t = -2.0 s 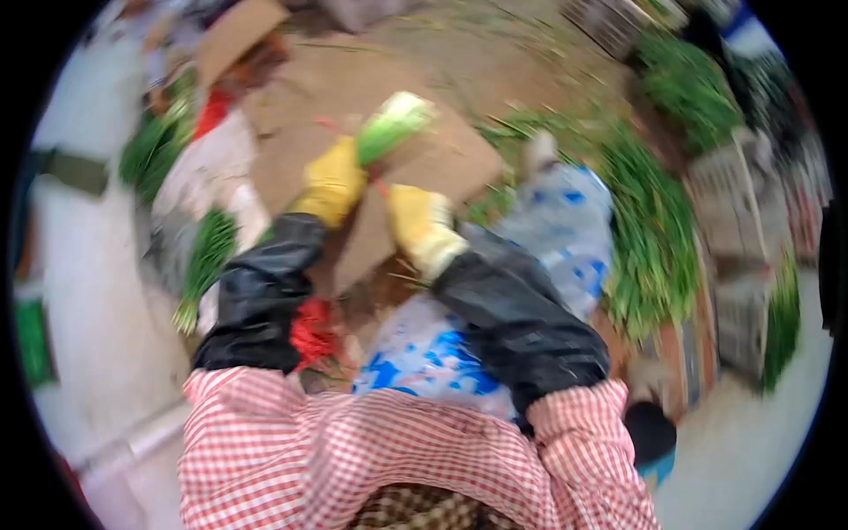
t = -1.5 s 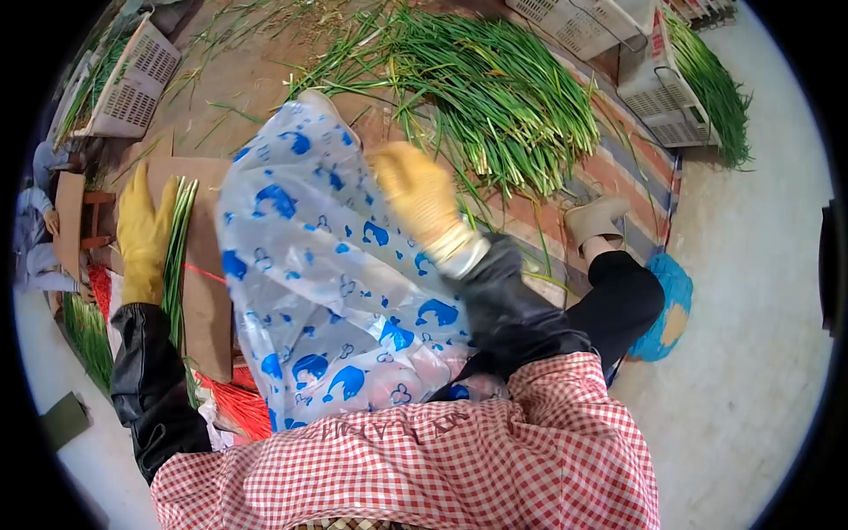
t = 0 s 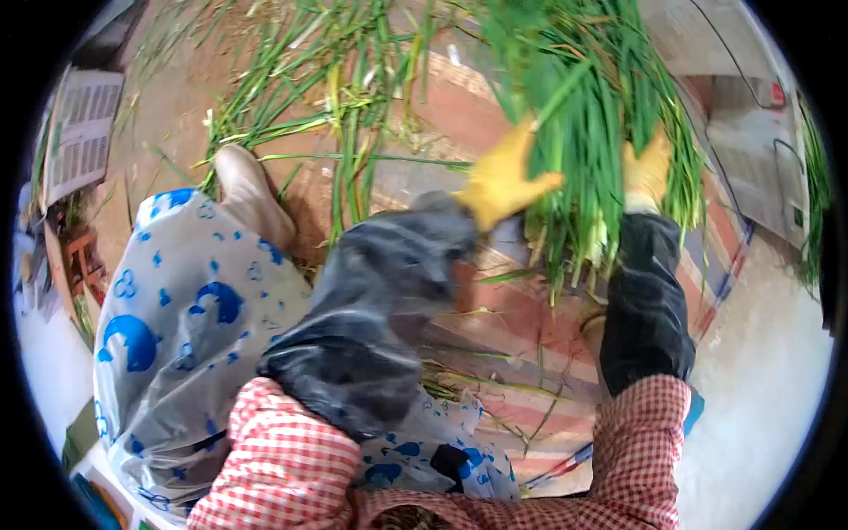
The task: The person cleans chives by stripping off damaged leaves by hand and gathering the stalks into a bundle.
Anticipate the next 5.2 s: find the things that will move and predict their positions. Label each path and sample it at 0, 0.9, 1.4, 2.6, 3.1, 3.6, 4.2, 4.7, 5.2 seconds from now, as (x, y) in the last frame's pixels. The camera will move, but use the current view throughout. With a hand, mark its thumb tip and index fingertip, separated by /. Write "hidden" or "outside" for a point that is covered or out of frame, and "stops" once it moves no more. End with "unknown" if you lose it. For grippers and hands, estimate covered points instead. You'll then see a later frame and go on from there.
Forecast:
loose bunch of chives: hidden hidden hidden (335, 192) (311, 184) (350, 191) (321, 214) (340, 229) (347, 182)
large pile of chives: (596, 126) (566, 126) stops
left hand: (554, 178)/(529, 116) (376, 280)/(388, 273) (271, 221)/(304, 205) (332, 231)/(363, 234) (334, 209)/(348, 217) (357, 224)/(368, 231) (318, 225)/(349, 232) (362, 249)/(374, 257) (368, 277)/(398, 256)
right hand: (628, 145)/(662, 123) (452, 306)/(442, 314) (407, 393)/(424, 380) (382, 298)/(381, 314) (473, 368)/(490, 361) (347, 263)/(368, 259) (339, 334)/(337, 332) (362, 271)/(370, 264) (400, 189)/(409, 185)

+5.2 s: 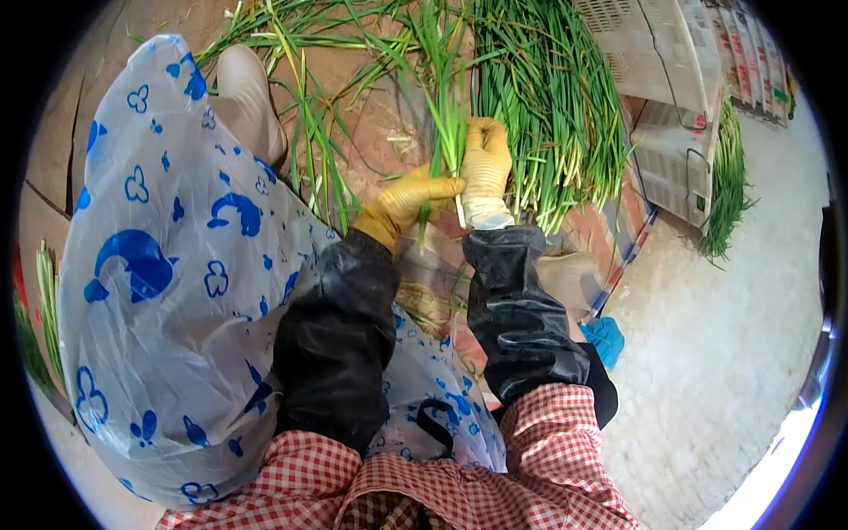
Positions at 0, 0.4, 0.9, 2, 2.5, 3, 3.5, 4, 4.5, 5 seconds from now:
loose bunch of chives: (445, 106) (418, 91) (314, 122) (373, 103) (398, 112) (413, 115) (342, 115) (419, 137) (421, 131) (426, 120)
left hand: (458, 181)/(464, 172) (419, 151)/(448, 132) (390, 152)/(402, 161) (406, 124)/(422, 133) (427, 152)/(442, 157) (445, 171)/(446, 174) (401, 144)/(408, 148) (436, 178)/(425, 192) (436, 165)/(430, 186) (446, 171)/(438, 177)
right hand: (477, 124)/(479, 123) (578, 78)/(581, 80) (454, 178)/(451, 191) (449, 237)/(434, 251) (450, 195)/(421, 211) (446, 202)/(432, 210) (487, 178)/(500, 189) (433, 208)/(427, 209) (457, 218)/(431, 226) (441, 195)/(425, 201)

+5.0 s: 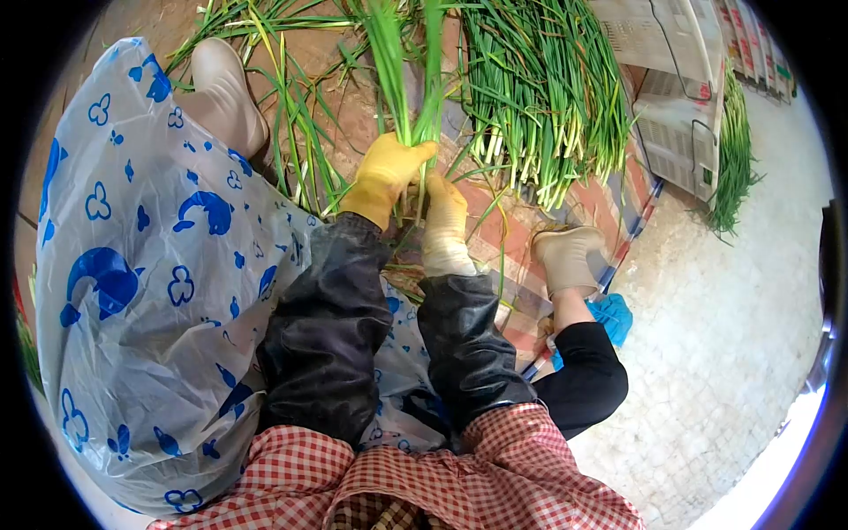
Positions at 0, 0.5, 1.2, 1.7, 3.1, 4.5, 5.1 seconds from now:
loose bunch of chives: (408, 93) (282, 87) (315, 85) (304, 83) (341, 104) (370, 84) (339, 98)
left hand: (433, 146)/(426, 152) (343, 76)/(354, 76) (371, 112)/(377, 112) (365, 134)/(375, 131) (390, 158)/(407, 156) (412, 122)/(429, 116) (386, 140)/(399, 140)
right hand: (430, 171)/(413, 179) (452, 156)/(468, 164) (461, 147)/(465, 157) (456, 129)/(449, 147) (430, 188)/(425, 208) (433, 208)/(428, 211) (510, 112)/(504, 125)

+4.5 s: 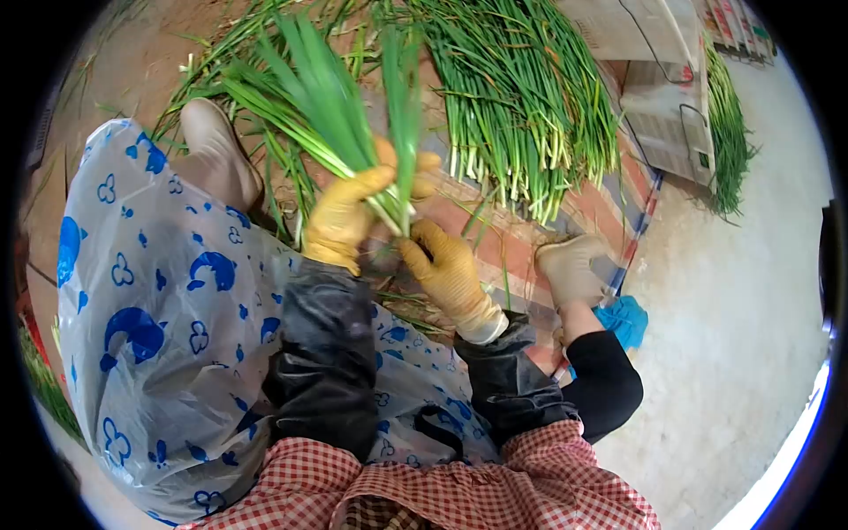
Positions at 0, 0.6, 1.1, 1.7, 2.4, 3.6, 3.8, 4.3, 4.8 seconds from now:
loose bunch of chives: (338, 132) (318, 146) (329, 146) (273, 133) (292, 72) (355, 108) (374, 95) (398, 99) (408, 107)
left hand: (378, 166)/(395, 156) (368, 180)/(381, 178) (373, 192)/(391, 191) (334, 170)/(343, 160) (368, 132)/(362, 117) (396, 183)/(412, 182) (413, 184)/(424, 185) (430, 198)/(440, 197) (418, 174)/(421, 190)
right hand: (417, 241)/(413, 245) (483, 134)/(480, 148) (399, 225)/(396, 239) (372, 136)/(385, 145) (370, 192)/(380, 195) (447, 153)/(436, 148) (470, 99)/(460, 91) outside (604, 106)/(607, 107)

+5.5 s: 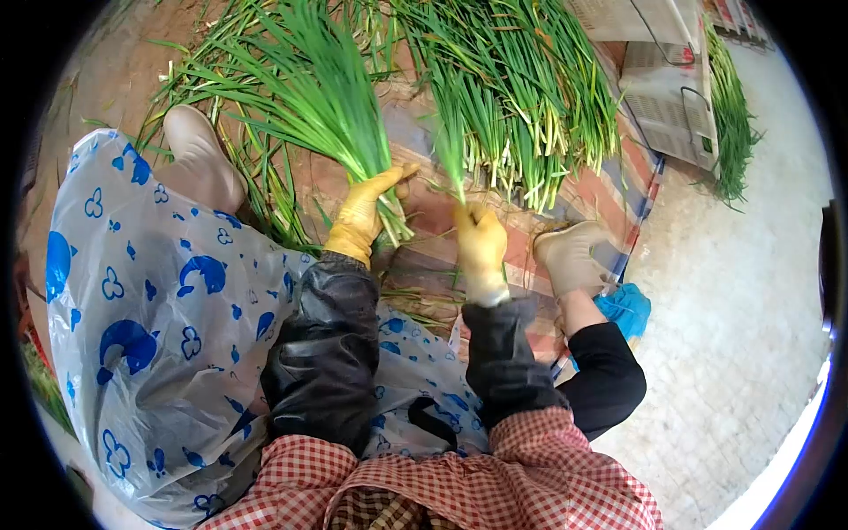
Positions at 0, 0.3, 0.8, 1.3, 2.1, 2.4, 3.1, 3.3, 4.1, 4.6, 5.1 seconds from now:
loose bunch of chives: (338, 119) (374, 109) (333, 86) (317, 121) (324, 137) (321, 143) (327, 126) (289, 118) (305, 135) (337, 132) (331, 127)
left hand: (395, 172)/(403, 165) (416, 170)/(430, 170) (380, 129)/(389, 119) (363, 168)/(376, 161) (380, 181)/(391, 185) (367, 183)/(382, 187) (371, 187)/(385, 175) (337, 165)/(346, 140) (364, 190)/(374, 184) (377, 189)/(381, 185) (371, 183)/(374, 179)
right hand: (459, 209)/(459, 213) (419, 228)/(427, 212) (429, 256)/(434, 249) (498, 152)/(485, 166) (405, 182)/(422, 168) (431, 116)/(433, 110) (381, 138)/(379, 127) (494, 155)/(506, 155) (413, 198)/(426, 205) (437, 191)/(448, 188) (452, 229)/(456, 224)

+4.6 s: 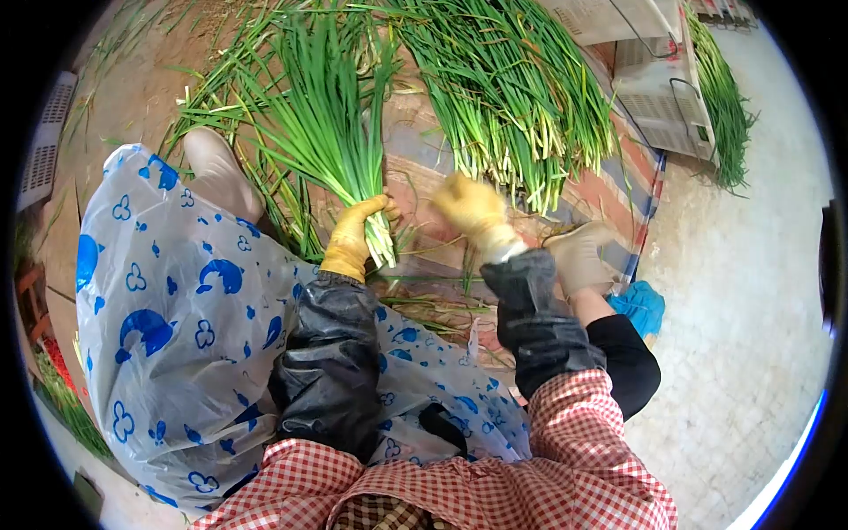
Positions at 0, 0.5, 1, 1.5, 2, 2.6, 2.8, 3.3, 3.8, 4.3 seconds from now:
loose bunch of chives: (342, 146) (337, 142) (353, 165) (343, 157) (343, 163) (306, 136) (324, 142) (331, 127) (328, 154) (323, 143)
left hand: (382, 197)/(386, 194) (376, 192)/(379, 188) (389, 216)/(401, 215) (383, 212)/(396, 204) (375, 214)/(393, 204) (354, 167)/(362, 158) (364, 187)/(372, 178) (366, 174)/(378, 153) (374, 198)/(386, 188) (358, 182)/(373, 175)
right hand: (438, 196)/(449, 193) (457, 235)/(461, 230) (476, 172)/(473, 175) (432, 271)/(443, 268) (393, 256)/(404, 259) (454, 231)/(461, 227) (448, 176)/(462, 180) (430, 192)/(438, 193) (437, 181)/(442, 184) (464, 213)/(473, 215)

